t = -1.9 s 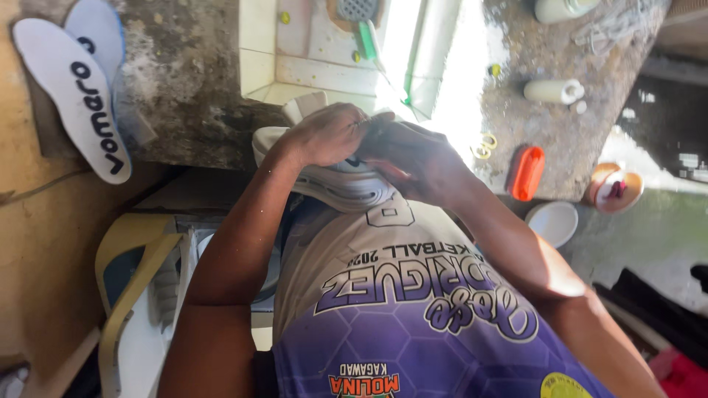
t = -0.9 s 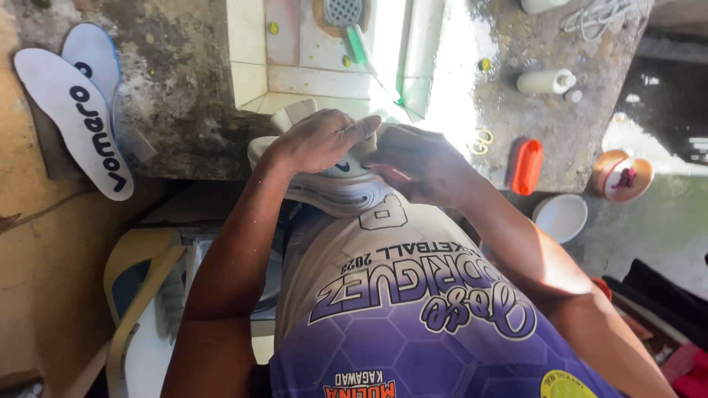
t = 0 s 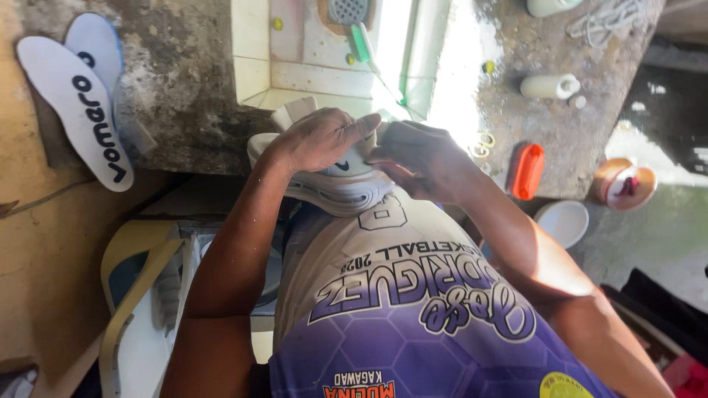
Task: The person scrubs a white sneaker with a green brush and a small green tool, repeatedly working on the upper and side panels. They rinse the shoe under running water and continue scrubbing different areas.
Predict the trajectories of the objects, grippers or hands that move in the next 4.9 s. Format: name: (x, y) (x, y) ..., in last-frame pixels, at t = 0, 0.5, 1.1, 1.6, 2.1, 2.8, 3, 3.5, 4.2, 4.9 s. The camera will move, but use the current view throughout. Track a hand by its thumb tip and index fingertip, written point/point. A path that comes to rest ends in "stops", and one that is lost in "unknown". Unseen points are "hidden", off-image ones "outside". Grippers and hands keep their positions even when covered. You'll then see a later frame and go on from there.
small green citrus piece: hidden hidden hidden hidden hidden hidden hidden (425, 128) (434, 157) (429, 166)
left hand: (373, 116)/(328, 154) (376, 119)/(332, 158) (374, 119)/(343, 155) (374, 123)/(341, 158) (371, 124)/(333, 157) (375, 124)/(341, 163) (374, 122)/(327, 158) (374, 155)/(343, 158) (355, 154)/(355, 153) (351, 113)/(325, 149)
right hand: (373, 169)/(365, 154) (374, 175)/(367, 161) (372, 176)/(362, 164) (370, 170)/(363, 160) (374, 171)/(367, 160) (372, 171)/(364, 161) (394, 162)/(383, 150) (422, 136)/(421, 130) (424, 163)/(421, 154) (435, 178)/(422, 156)

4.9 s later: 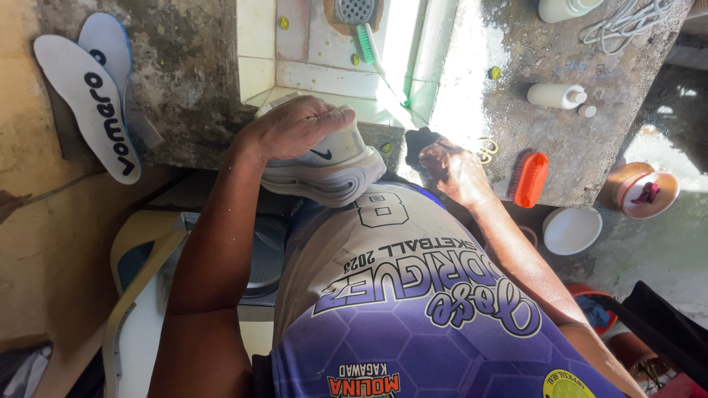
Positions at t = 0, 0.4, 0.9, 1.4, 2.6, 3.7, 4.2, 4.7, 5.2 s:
white sneaker: (323, 160) (289, 159) (298, 161) (306, 162) (308, 167) (289, 165) (275, 170) (265, 166) (260, 163)
green and white handled brush: (382, 67) (381, 70) (392, 57) hidden (430, 119) (481, 131) stops
small green citrus piece: (428, 167) (425, 172) (425, 172) (425, 172) (425, 172) (431, 154) (399, 144) (213, 51) (183, 43)
left hand: (351, 113)/(326, 148) (290, 111)/(281, 143) (286, 104)/(272, 145) (296, 93)/(294, 131) (320, 114)/(296, 151) (295, 111)/(279, 152) (248, 136)/(249, 173) (252, 144)/(246, 170) (296, 143)/(275, 162)
right hand: (437, 178)/(423, 156) (394, 101)/(401, 89) (400, 59)/(398, 46) unknown

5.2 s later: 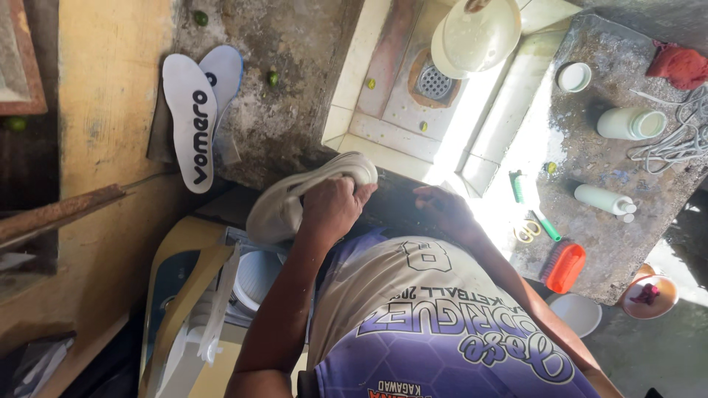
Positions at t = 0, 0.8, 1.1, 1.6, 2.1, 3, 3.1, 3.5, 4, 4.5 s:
white sneaker: (310, 196) (304, 190) (303, 193) (303, 193) (303, 193) (304, 169) (302, 167) (320, 172) (356, 194) (359, 210)
small green citrus piece: (200, 18) (200, 18) (200, 18) (235, 37) (409, 129) (507, 206) (505, 208) (501, 215) (510, 207) (489, 206)
left hand: (373, 184)/(347, 198) (379, 202)/(369, 175) (230, 67)/(222, 72) (224, 39)/(222, 36) (364, 138)/(365, 120) (390, 194)/(364, 187) (392, 199)/(365, 190) (386, 184)/(368, 179) (422, 180)/(394, 193) (439, 178)/(403, 202)
right hand: (419, 204)/(417, 190) (414, 208)/(414, 191) (428, 207)/(427, 191) (497, 191)/(492, 180) (505, 185)/(512, 163) (473, 212)/(478, 191) (472, 213)/(474, 194) (477, 220)/(489, 206) (501, 211)/(496, 199) (474, 214)/(466, 197)

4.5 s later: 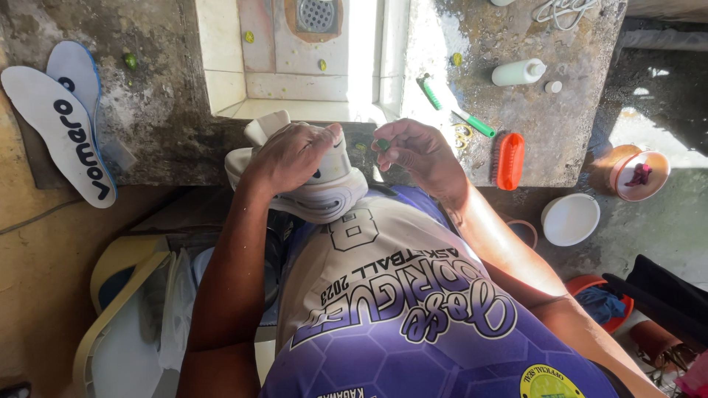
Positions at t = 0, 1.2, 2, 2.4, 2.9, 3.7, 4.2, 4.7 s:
white sneaker: (304, 175) (306, 178) (305, 174) (311, 175) (317, 172) (323, 175) (320, 175) (313, 174)
small green citrus piece: (382, 145) (338, 155) hidden hidden (355, 164) hidden hidden hidden
left hand: (338, 124)/(314, 161) (345, 134)/(353, 130) (343, 130)/(321, 166) (348, 129)/(330, 166) (343, 126)/(322, 165) (349, 126)/(340, 154) (348, 125)/(339, 161) (353, 127)/(340, 162)
right hand: (391, 154)/(380, 136) (358, 181)/(345, 155) (364, 179)/(337, 154) (364, 187)/(341, 159) (368, 177)/(357, 152) (359, 180)/(333, 157) (357, 179)/(343, 159) (358, 182)/(344, 164)

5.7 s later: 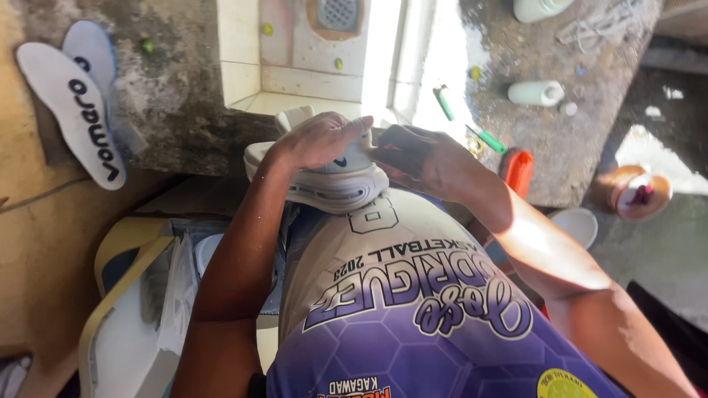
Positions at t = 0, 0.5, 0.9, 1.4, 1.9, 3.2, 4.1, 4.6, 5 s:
left hand: (369, 117)/(341, 154) (369, 117)/(356, 150) (367, 118)/(362, 153) (372, 116)/(365, 151) (370, 120)/(356, 157) (371, 121)/(360, 154) (368, 122)/(356, 156) (370, 125)/(365, 152) (370, 126)/(353, 163)

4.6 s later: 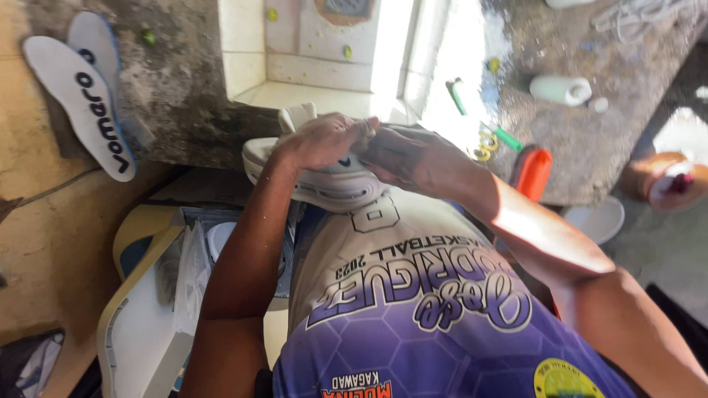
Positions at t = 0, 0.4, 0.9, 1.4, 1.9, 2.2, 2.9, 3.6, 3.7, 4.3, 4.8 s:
left hand: (375, 121)/(371, 147) (375, 121)/(358, 159) (366, 119)/(366, 143) (371, 114)/(367, 141) (374, 115)/(370, 146) (376, 116)/(372, 138) (371, 115)/(371, 139) (367, 121)/(365, 147) (361, 122)/(355, 147) (343, 146)/(328, 157) (327, 156)/(318, 157)
right hand: (375, 173)/(360, 151) (379, 179)/(364, 157) (373, 165)/(363, 148) (384, 163)/(367, 143) (379, 168)/(371, 151) (384, 174)/(370, 152) (382, 165)/(366, 144) (383, 172)/(365, 156) (391, 161)/(374, 146) (390, 158)/(385, 141) (402, 153)/(399, 137)

